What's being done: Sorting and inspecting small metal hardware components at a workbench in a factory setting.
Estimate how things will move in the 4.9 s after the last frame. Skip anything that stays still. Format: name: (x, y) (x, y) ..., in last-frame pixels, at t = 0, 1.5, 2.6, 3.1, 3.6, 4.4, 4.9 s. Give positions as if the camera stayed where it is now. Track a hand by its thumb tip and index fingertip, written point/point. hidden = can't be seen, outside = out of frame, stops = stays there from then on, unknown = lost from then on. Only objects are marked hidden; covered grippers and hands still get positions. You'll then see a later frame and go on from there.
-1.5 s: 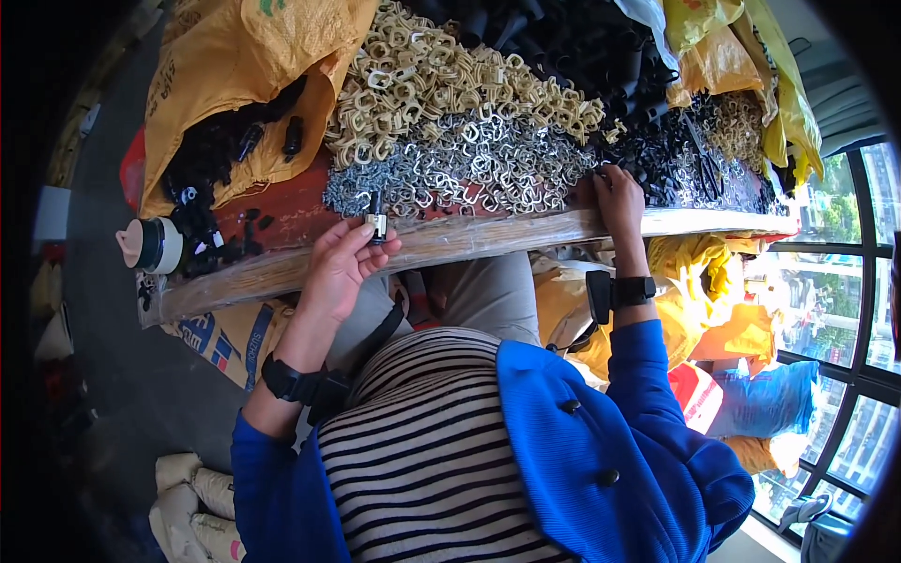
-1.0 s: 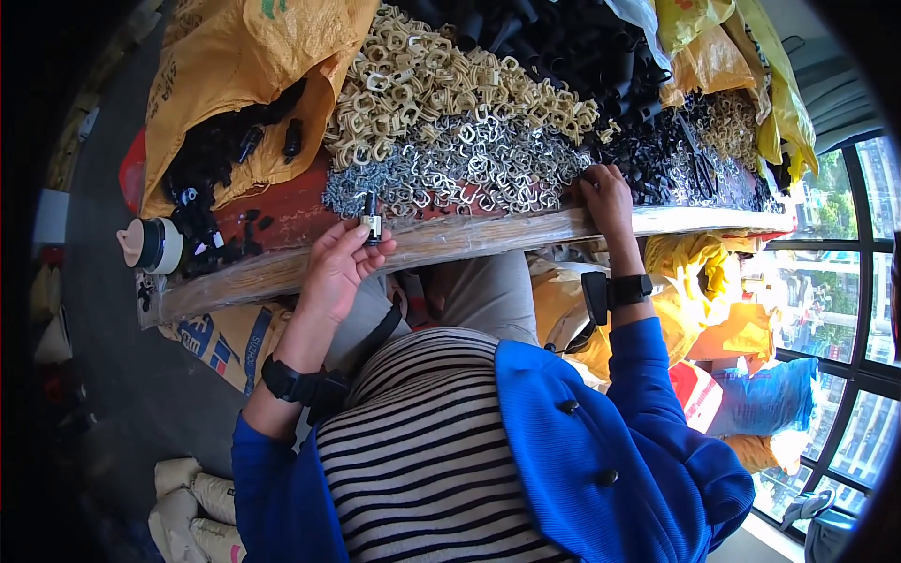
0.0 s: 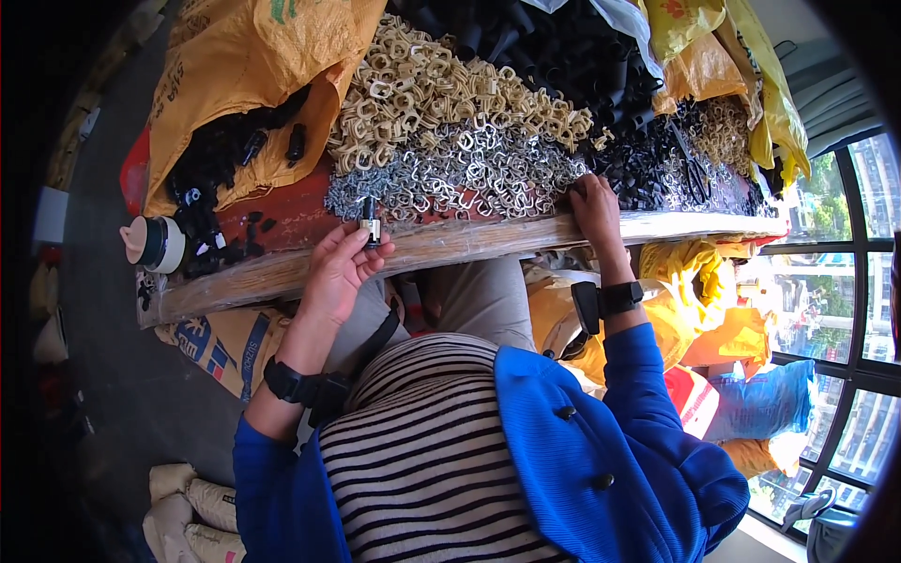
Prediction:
black plastic core with beige ring: (370, 224) (392, 218) (398, 235) (400, 230) (363, 216) (369, 205) (374, 204)
left hand: (360, 233)/(371, 226) (378, 226)/(387, 212) (384, 234)/(398, 223) (382, 231)/(399, 233) (363, 217)/(376, 224) (367, 209)/(375, 214) (371, 210)/(379, 213)
right hand: (575, 191)/(583, 186) (422, 217)/(405, 207) (405, 239)/(403, 216) (471, 223)/(466, 204) (564, 196)/(576, 196) (594, 177)/(597, 178) (596, 176)/(598, 179)

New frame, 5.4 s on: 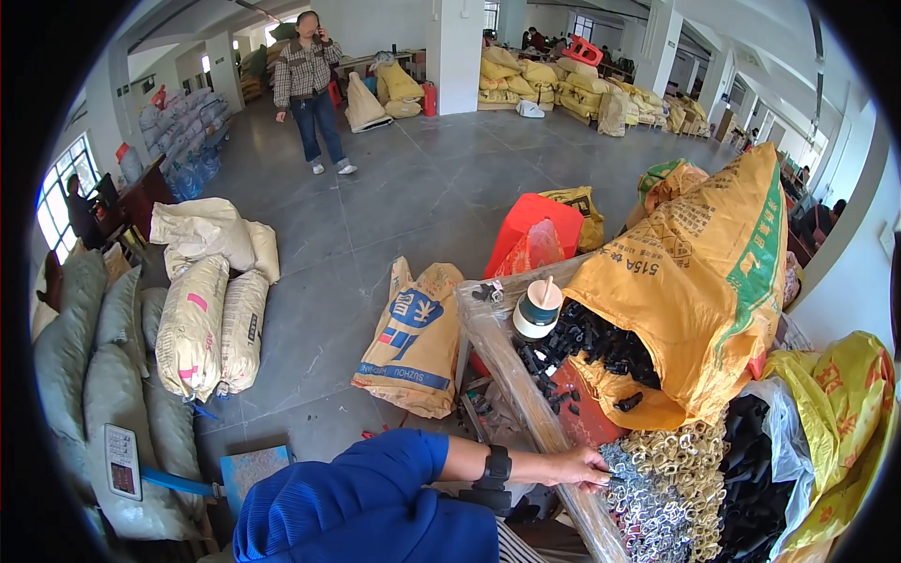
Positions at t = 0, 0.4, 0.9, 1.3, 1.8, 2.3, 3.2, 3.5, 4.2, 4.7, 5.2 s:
black plastic core with beige ring: (611, 477) (609, 478) (604, 475) (605, 472) (602, 472) (602, 475) (598, 473) (593, 474) (587, 485) (590, 484) (602, 488)
black handle sleeve with strap: hidden hidden hidden hidden hidden hidden hidden hidden (742, 534) (718, 526) (620, 505)
right hand: outside outside (723, 518)/(731, 517) (733, 518)/(752, 517) (750, 522)/(775, 522) (758, 512)/(779, 522) (751, 519)/(770, 527) (751, 519)/(766, 524) (744, 543)/(761, 528) (731, 525)/(730, 510) (639, 493)/(624, 485)

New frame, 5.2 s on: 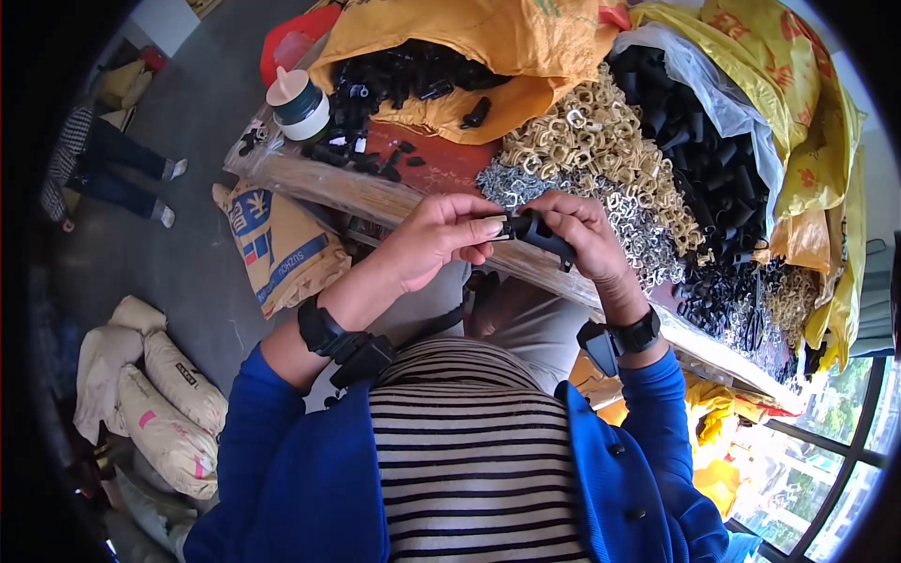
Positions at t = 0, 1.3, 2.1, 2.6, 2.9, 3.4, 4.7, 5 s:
black handle sleeve with strap: (543, 235) (489, 254) (512, 217) (506, 212) (520, 230) (681, 369) hidden hidden
black plastic core: (476, 113) (476, 113) (476, 113) (476, 113) (476, 113) (476, 113) (469, 115) (463, 170)
left hand: (489, 221)/(499, 216) (480, 231)/(489, 222) (500, 216)/(507, 221) (501, 211)/(505, 209) (515, 225)/(520, 226) (472, 196)/(474, 180) (463, 116)/(462, 102) (449, 166)/(461, 165)
right hand: (554, 208)/(531, 209) (502, 277)/(460, 213) (488, 219)/(497, 203) (483, 227)/(489, 195) (501, 240)/(505, 211) (694, 348)/(687, 349) (658, 316)/(661, 311) (593, 238)/(598, 234)

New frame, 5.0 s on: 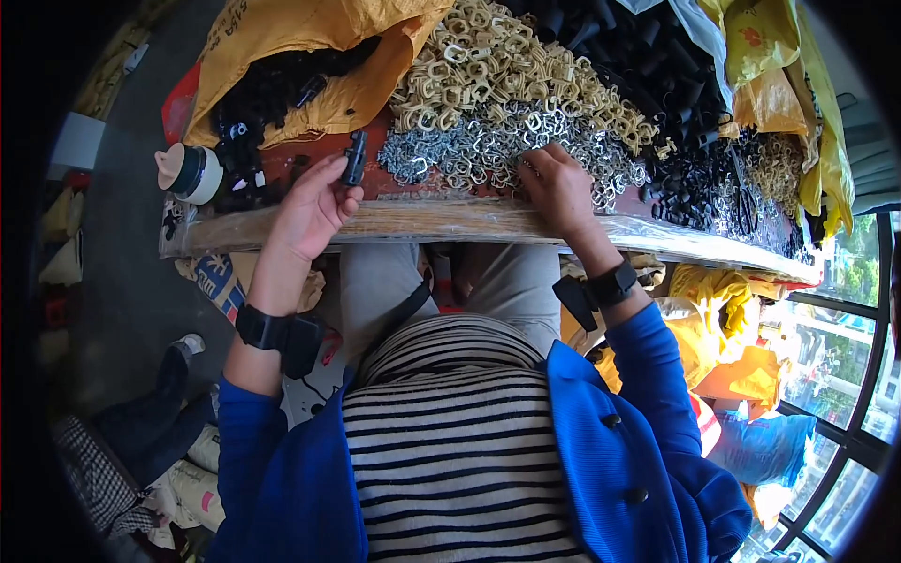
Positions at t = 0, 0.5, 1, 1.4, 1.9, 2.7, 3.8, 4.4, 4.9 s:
black plastic core: (353, 159) (381, 188) (385, 201) (459, 181) (452, 180) (452, 166) (449, 159) (445, 160) (464, 161)
silver metal clip: hidden hidden hidden (497, 185) (477, 181) (476, 169) (470, 158) hidden hidden
left hand: (338, 162)/(352, 153) (371, 189)/(396, 181) (409, 205)/(418, 195) (484, 193)/(483, 181) (475, 189)/(471, 184) (467, 169)/(460, 169) (463, 165)/(459, 158) (459, 167)/(458, 158) (466, 169)/(473, 163)
right hand: (529, 169)/(532, 163) (527, 163)/(535, 160) (535, 160)/(540, 158) (510, 176)/(506, 182) (486, 189)/(481, 197) (483, 185)/(487, 179) (477, 187)/(487, 182) (477, 188)/(488, 183) (485, 194)/(489, 182)

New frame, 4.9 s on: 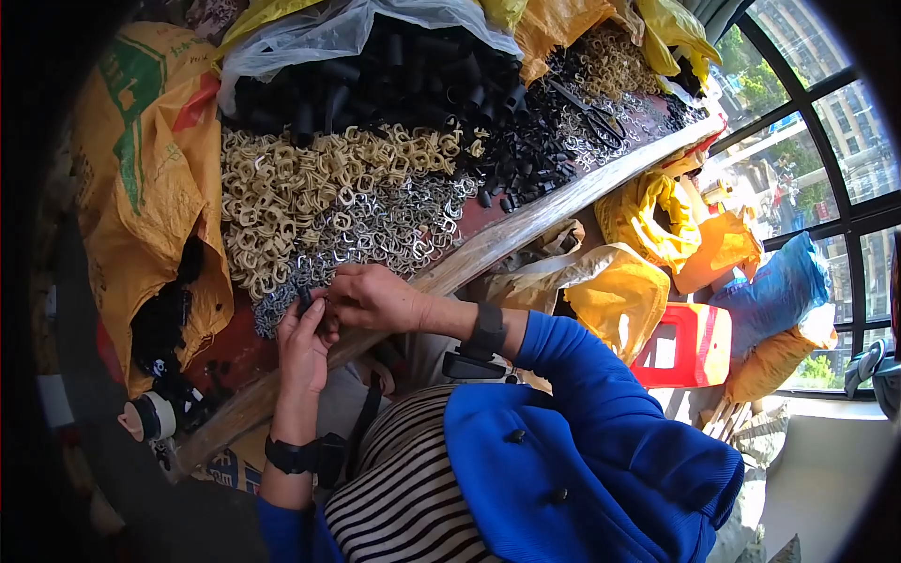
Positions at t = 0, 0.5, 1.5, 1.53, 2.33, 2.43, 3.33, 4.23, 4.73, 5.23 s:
black plastic core: (306, 303) (337, 301) (344, 312) (343, 312) (335, 318) (335, 316) (325, 306) (332, 302) (315, 299) (303, 297)
silver metal clip: hidden hidden hidden hidden hidden hidden hidden hidden (340, 280) (325, 294)
left hand: (314, 304)/(319, 292) (321, 303)/(335, 289) (335, 317)/(348, 303) (334, 317)/(347, 303) (323, 319)/(338, 307) (324, 319)/(339, 305) (315, 314)/(330, 303) (327, 301)/(339, 295) (309, 312)/(318, 302) (297, 313)/(304, 297)
right hand: (339, 314)/(337, 302) (353, 305)/(349, 297) (351, 317)/(347, 314) (350, 317)/(347, 314) (355, 330)/(340, 319) (355, 328)/(339, 316) (388, 245)/(386, 240) (394, 214)/(401, 218) (346, 278)/(340, 274) (326, 289)/(321, 288)

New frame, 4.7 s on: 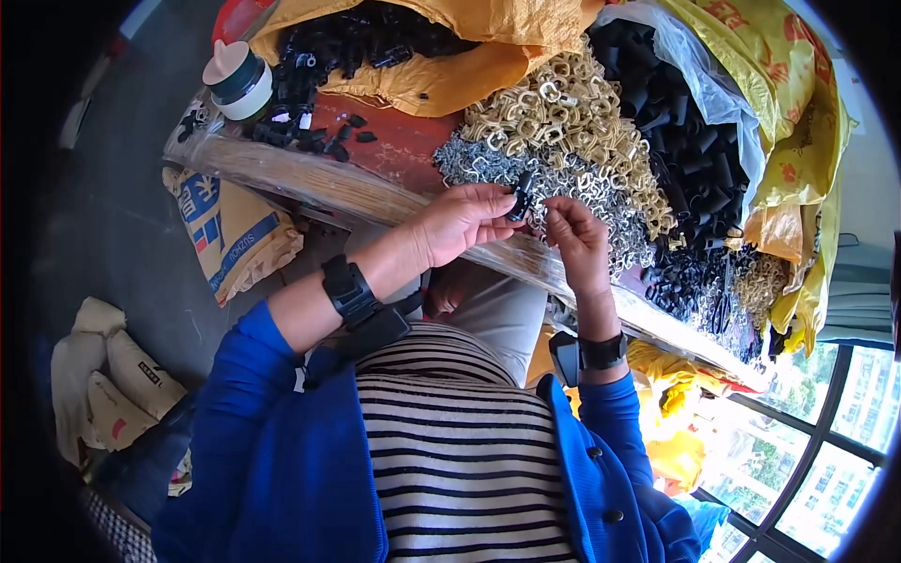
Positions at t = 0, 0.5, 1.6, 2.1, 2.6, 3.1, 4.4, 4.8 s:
black plastic core: (521, 197) (517, 186) (503, 201) (500, 207) (499, 206) (495, 197) (505, 201) (475, 198)
silver metal clip: (542, 208) (526, 203) (510, 201) (500, 214) hidden hidden hidden hidden
beige plastic ring: hidden hidden hidden hidden (559, 173) (559, 182) (506, 204) (473, 205)
left hand: (506, 199)/(517, 201) (500, 188)/(514, 186) (488, 198)/(503, 200) (484, 205)/(498, 207) (487, 210)/(499, 210) (486, 201)/(497, 205) (489, 201)/(504, 203) (467, 198)/(479, 202)
right hand: (551, 214)/(546, 205) (535, 202)/(526, 195) (515, 201)/(519, 206) (506, 214)/(518, 216) (550, 176)/(559, 178) (563, 184)/(562, 177) (515, 199)/(513, 196) (606, 233)/(618, 224)

